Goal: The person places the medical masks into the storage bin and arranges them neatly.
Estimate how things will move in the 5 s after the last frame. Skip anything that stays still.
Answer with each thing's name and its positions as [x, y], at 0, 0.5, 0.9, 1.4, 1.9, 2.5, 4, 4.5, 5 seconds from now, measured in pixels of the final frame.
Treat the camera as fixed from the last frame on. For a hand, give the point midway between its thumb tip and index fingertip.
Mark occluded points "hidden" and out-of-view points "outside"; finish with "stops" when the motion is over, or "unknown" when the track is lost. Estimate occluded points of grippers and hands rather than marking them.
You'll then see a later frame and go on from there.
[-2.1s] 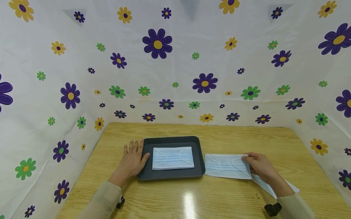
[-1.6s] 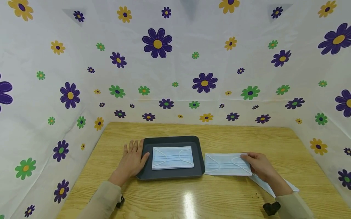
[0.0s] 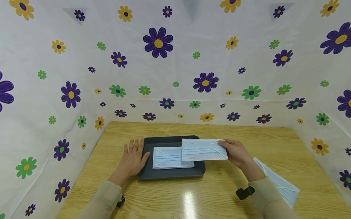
light blue medical mask: [204, 150] [187, 149] [178, 151] [173, 152] [172, 154] stops
right hand: [218, 140] [201, 139] [191, 141] [187, 141] [186, 142] [186, 143] [198, 142] [213, 143] [233, 145]

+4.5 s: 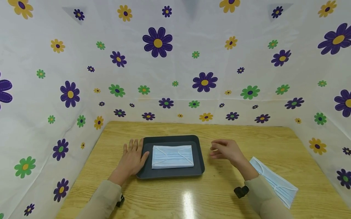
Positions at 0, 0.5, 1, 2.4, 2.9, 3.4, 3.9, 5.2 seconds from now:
right hand: [212, 142] [232, 145] [245, 147] [276, 169] [286, 177] [288, 184] [286, 183] unknown

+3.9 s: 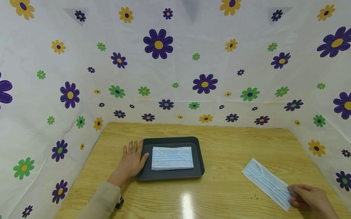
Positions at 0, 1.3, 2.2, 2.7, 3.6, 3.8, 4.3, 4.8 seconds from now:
light blue medical mask: [269, 184] hidden [248, 165] [237, 159] [218, 152] [211, 152] [197, 150] [187, 150]

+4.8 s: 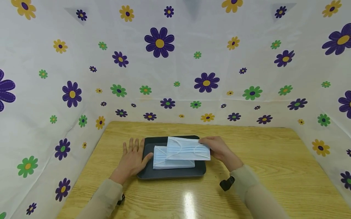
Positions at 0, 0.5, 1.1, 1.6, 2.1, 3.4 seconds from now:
light blue medical mask: [188, 149] [180, 151] [176, 153] [174, 154] stops
right hand: [199, 140] [191, 142] [186, 143] [184, 144] [184, 144] [191, 139]

